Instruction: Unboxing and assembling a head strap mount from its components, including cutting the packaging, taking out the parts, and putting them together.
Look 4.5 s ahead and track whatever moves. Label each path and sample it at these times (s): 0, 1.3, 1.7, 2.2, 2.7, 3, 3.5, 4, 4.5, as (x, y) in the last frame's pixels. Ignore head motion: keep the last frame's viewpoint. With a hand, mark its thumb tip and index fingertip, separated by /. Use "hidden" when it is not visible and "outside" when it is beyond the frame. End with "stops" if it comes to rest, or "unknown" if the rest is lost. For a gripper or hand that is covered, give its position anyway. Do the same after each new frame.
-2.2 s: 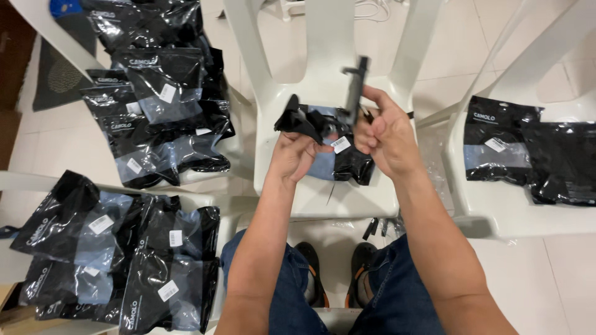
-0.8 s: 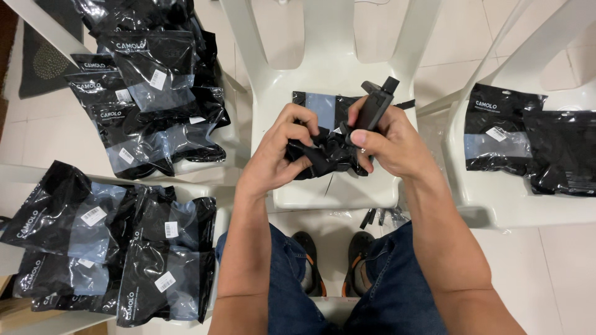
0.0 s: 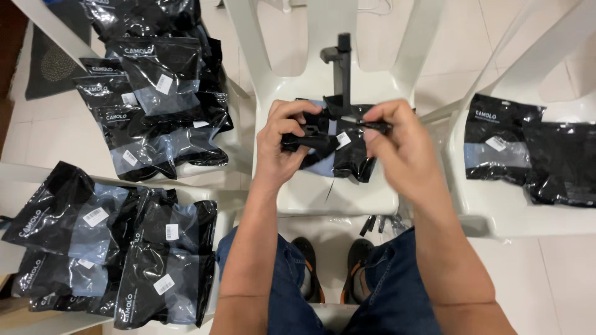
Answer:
black head strap mount: (309, 140) (308, 130) (304, 129) (308, 128) (309, 127) (306, 128) stops
black phone clamp: (342, 73) (335, 79) (326, 78) (322, 81) (323, 81) (318, 79) stops
black thumb screw: (371, 125) (340, 131) (336, 132) (335, 131) (335, 127) (331, 127) (327, 125) stops
left hand: (321, 131)/(304, 135) (312, 134)/(315, 134) (310, 128)/(309, 135) (312, 122)/(310, 133) (313, 124)/(310, 133) (314, 124)/(308, 133) (307, 122)/(305, 133) (304, 120)/(303, 130) (301, 120)/(301, 131)
right hand: (372, 128)/(370, 114) (328, 139)/(342, 122) (320, 142)/(342, 122) (320, 138)/(339, 122) (324, 130)/(343, 122) (324, 131)/(340, 132) (328, 129)/(335, 123) (329, 128)/(326, 119) (324, 130)/(325, 122)

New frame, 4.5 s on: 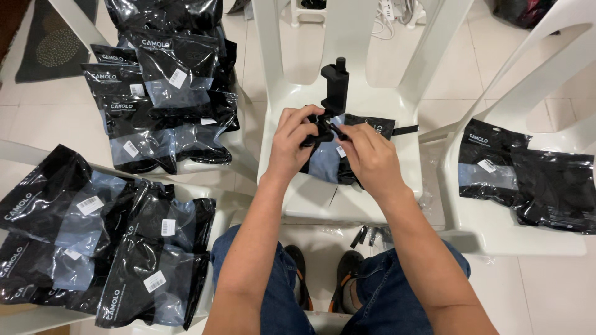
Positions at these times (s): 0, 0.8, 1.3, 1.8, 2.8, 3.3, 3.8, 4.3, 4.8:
black phone clamp: (336, 87) (335, 83) (339, 86) (340, 87) (347, 91) (343, 90) (345, 89) (339, 85) (345, 89)
black thumb screw: (339, 133) (343, 130) (343, 131) (344, 129) (345, 130) (343, 129) (346, 132) (340, 131) (351, 127)
left hand: (316, 124)/(317, 134) (316, 121)/(320, 132) (322, 125)/(322, 134) (317, 125)/(322, 134) (322, 123)/(327, 134) (315, 124)/(322, 134) (320, 127)/(324, 134) (317, 123)/(319, 133) (340, 145)/(330, 136)
right hand: (338, 135)/(340, 129) (340, 133)/(346, 119) (344, 134)/(344, 125) (343, 133)/(347, 125) (349, 130)/(357, 139) (339, 133)/(348, 127) (344, 134)/(347, 123) (338, 138)/(338, 124) (351, 130)/(351, 124)

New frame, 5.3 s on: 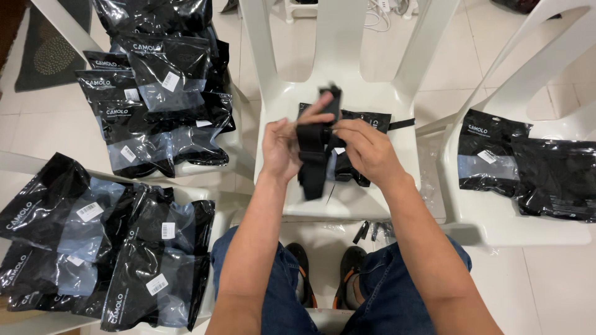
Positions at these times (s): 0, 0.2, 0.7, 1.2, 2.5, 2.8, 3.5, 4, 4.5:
black head strap mount: (312, 156) (315, 157) (309, 162) (319, 163) (317, 168) (321, 168) (316, 168) stops
black phone clamp: (329, 105) (317, 99) (310, 100) (319, 103) (316, 98) (321, 101) (316, 100) stops
left hand: (288, 118)/(326, 112) (315, 137)/(296, 102) (298, 143)/(286, 92) (311, 146)/(299, 93) (316, 145)/(303, 85) (317, 147)/(306, 86) (314, 148)/(303, 85) stops
right hand: (342, 132)/(333, 130) (339, 134)/(333, 128) (332, 141)/(334, 124) (336, 137)/(335, 132) (340, 140)/(338, 120) (352, 131)/(346, 142) (340, 142)/(340, 128) stops

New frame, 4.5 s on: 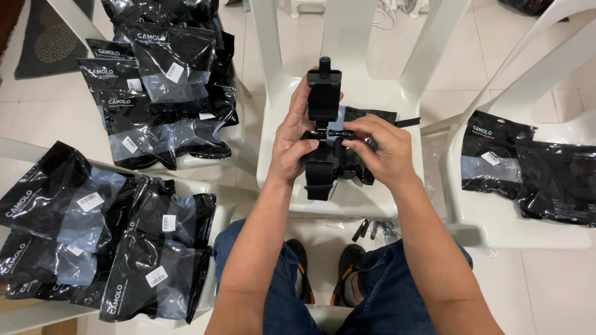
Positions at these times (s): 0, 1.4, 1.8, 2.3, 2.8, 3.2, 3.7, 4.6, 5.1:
left hand: (319, 144)/(310, 79) (317, 145)/(310, 79) (324, 150)/(319, 84) (324, 147)/(317, 81) (316, 144)/(308, 78) (321, 145)/(315, 81) (332, 147)/(327, 89) (333, 176)/(320, 88) (336, 176)/(320, 88)
right hand: (345, 139)/(345, 125) (346, 138)/(345, 126) (363, 129)/(356, 150) (349, 140)/(349, 129) (346, 138)/(345, 122) (351, 130)/(347, 142) (355, 129)/(353, 121) (347, 139)/(345, 123) (345, 136)/(342, 128)

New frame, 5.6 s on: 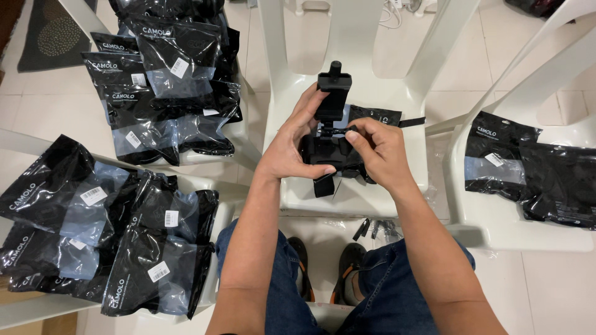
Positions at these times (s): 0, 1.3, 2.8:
black head strap mount: (327, 156) (329, 156) (350, 115)
black phone clamp: (332, 97) (331, 97) (390, 123)
left hand: (341, 174)/(329, 89) (339, 175)/(325, 91) (354, 106)/(355, 99)
right hand: (350, 130)/(345, 132) (354, 127)/(346, 133) (388, 129)/(404, 103)

